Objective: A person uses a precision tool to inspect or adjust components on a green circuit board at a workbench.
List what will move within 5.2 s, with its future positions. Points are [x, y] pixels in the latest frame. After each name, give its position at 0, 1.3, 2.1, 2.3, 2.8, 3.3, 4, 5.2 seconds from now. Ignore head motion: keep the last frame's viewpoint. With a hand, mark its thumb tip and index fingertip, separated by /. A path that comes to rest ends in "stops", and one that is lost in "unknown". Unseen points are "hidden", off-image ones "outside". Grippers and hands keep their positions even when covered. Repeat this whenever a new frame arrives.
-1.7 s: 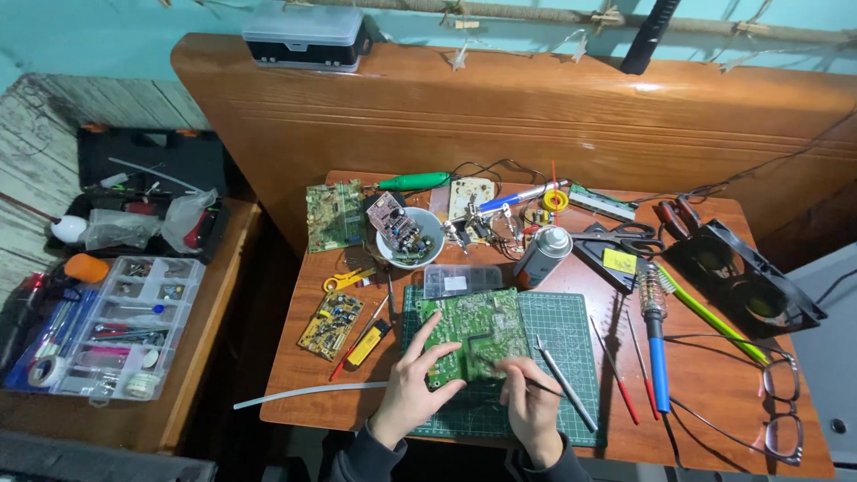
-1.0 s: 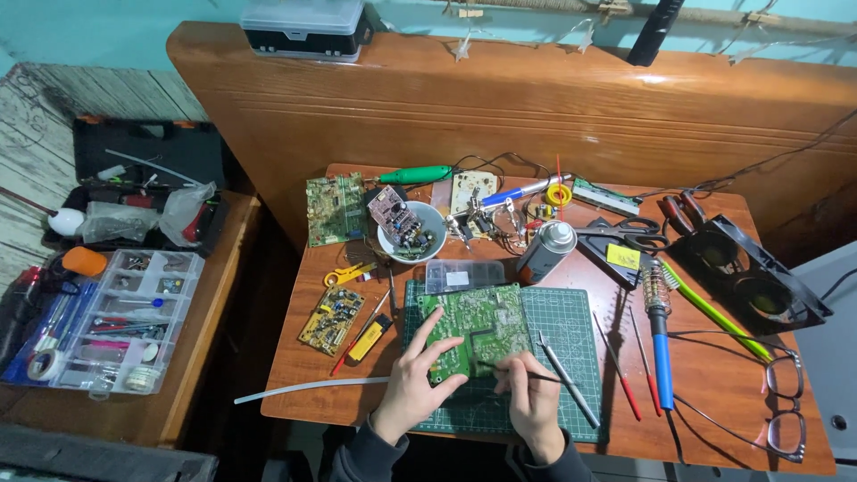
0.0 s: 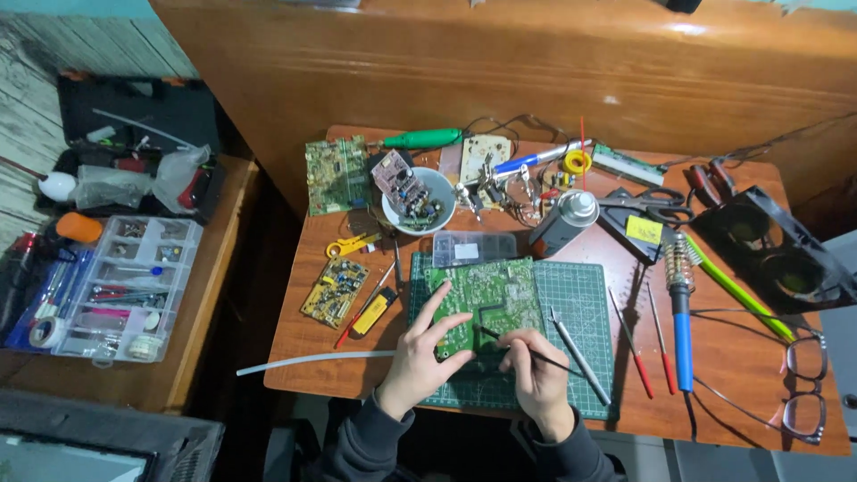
thin black brush: [529, 352] [527, 352] [529, 356] [546, 360] [549, 366] [537, 368] [554, 376] [548, 340]
left hand: [471, 353]/[473, 318] [472, 354]/[470, 320] [470, 355]/[470, 321] [471, 354]/[469, 320] [471, 354]/[464, 304] [459, 337]/[445, 288] [455, 307]/[419, 259] [461, 338]/[458, 310]
right hand: [518, 339]/[499, 343] [527, 341]/[504, 345] [513, 343]/[501, 343] [533, 343]/[515, 352] [543, 354]/[524, 353] [530, 363]/[511, 356] [545, 368]/[525, 354] [541, 340]/[520, 319]

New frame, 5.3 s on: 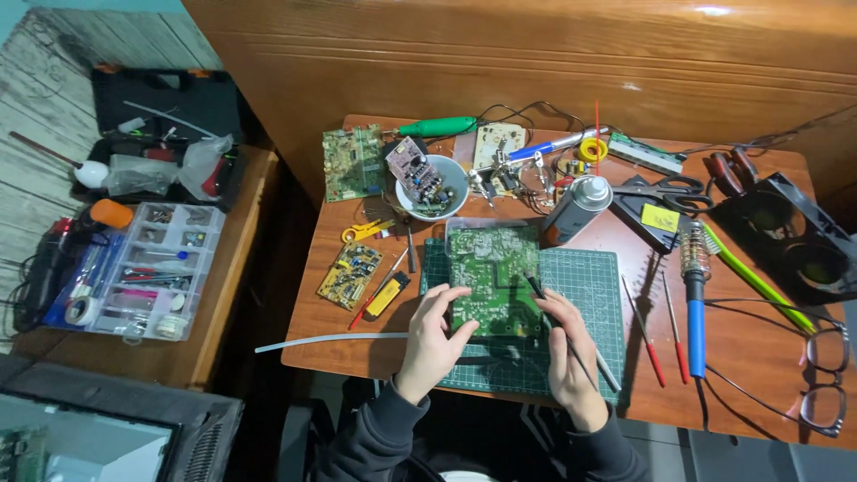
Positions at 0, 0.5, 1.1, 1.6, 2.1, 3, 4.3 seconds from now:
thin black brush: [562, 331] [581, 349] [581, 346] [587, 350] [593, 362] [580, 355] [598, 370]
left hand: [473, 321]/[470, 293] [477, 326]/[465, 289] [470, 335]/[472, 298] [498, 355]/[474, 285] [505, 348]/[481, 286] [495, 341]/[485, 299] [501, 340]/[494, 296]
right hand: [555, 328]/[537, 302] [573, 338]/[557, 327] [571, 333]/[552, 323] [577, 337]/[563, 326] [585, 342]/[556, 356] [576, 338]/[552, 343] [597, 353]/[563, 367]

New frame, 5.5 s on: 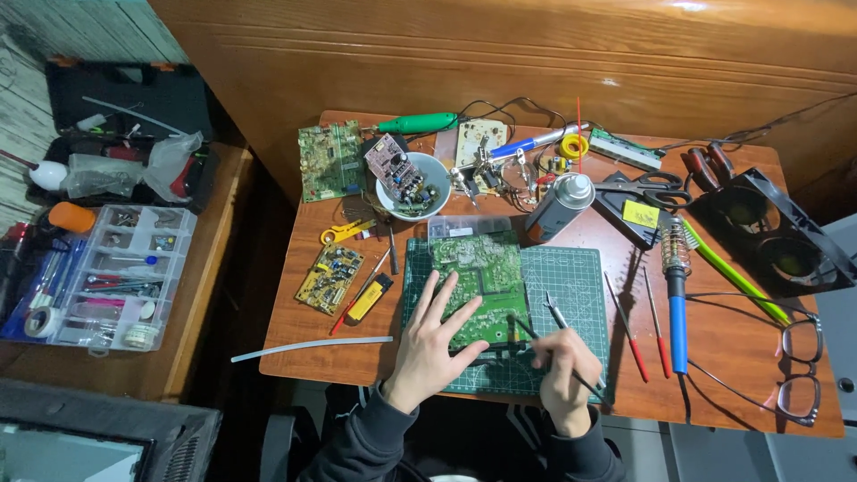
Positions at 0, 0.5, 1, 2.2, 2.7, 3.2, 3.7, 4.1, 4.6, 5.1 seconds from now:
thin black brush: [560, 359] [558, 359] [567, 369] [574, 361] [570, 357] [585, 364] [571, 357] [572, 356] [586, 364] [571, 356]
right hand: [567, 347]/[533, 353] [561, 344]/[530, 341] [571, 343]/[538, 354] [565, 345]/[538, 343] [560, 343]/[536, 336] [577, 351]/[545, 356] [562, 341]/[538, 334] [563, 342]/[537, 343] [579, 353]/[546, 356] [563, 341]/[539, 338]

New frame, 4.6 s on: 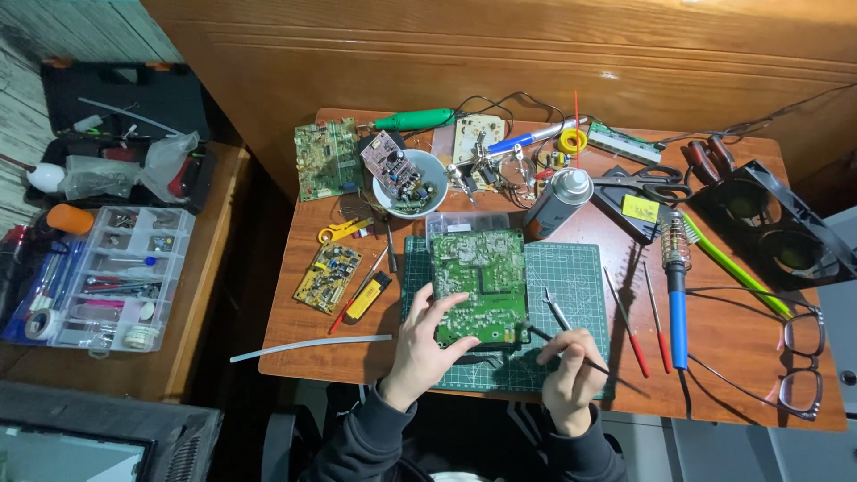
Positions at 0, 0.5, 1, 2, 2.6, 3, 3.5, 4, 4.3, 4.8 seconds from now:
thin black brush: [585, 360] [570, 352] [571, 351] [577, 367] [559, 352] [569, 359] [556, 359] [556, 361] [575, 363] [566, 360]
right hand: [578, 349]/[545, 353] [561, 337]/[537, 334] [562, 335]/[537, 336] [572, 356]/[541, 362] [553, 338]/[527, 339] [560, 346]/[532, 353] [550, 347]/[522, 347] [548, 347]/[524, 351] [569, 347]/[538, 361] [557, 347]/[532, 354]

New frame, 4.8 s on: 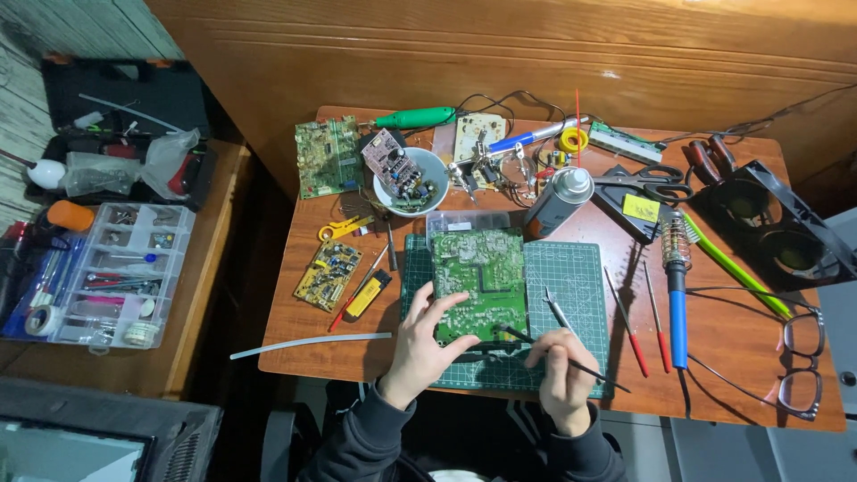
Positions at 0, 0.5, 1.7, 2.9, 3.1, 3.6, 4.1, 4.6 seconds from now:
thin black brush: [565, 359] [565, 356] [581, 371] [585, 371] [577, 363] [575, 362] [581, 368] [568, 367]
right hand: [557, 346]/[532, 353] [561, 342]/[532, 358] [579, 358]/[545, 369] [582, 355]/[549, 364] [574, 350]/[543, 359] [570, 345]/[544, 349] [575, 349]/[547, 364] [568, 352]/[534, 360]

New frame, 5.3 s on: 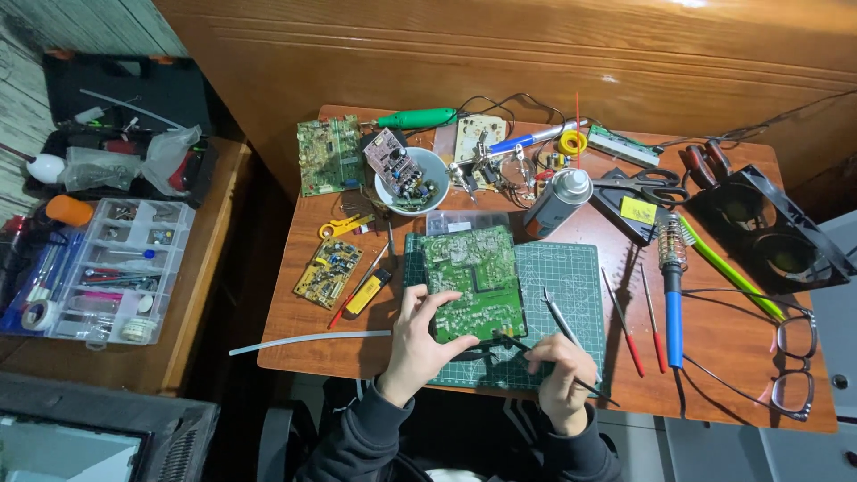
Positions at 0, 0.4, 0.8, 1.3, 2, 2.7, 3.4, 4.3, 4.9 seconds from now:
thin black brush: [558, 370] [550, 365] [552, 368] [560, 369] [563, 372] [555, 376] [542, 370] [541, 368] [535, 371]
right hand: [573, 365]/[526, 361] [562, 364]/[515, 355] [563, 356]/[518, 361] [571, 356]/[525, 361] [572, 356]/[528, 364] [564, 357]/[523, 368] [551, 360]/[517, 354] [526, 353]/[515, 356] [519, 353]/[511, 361]

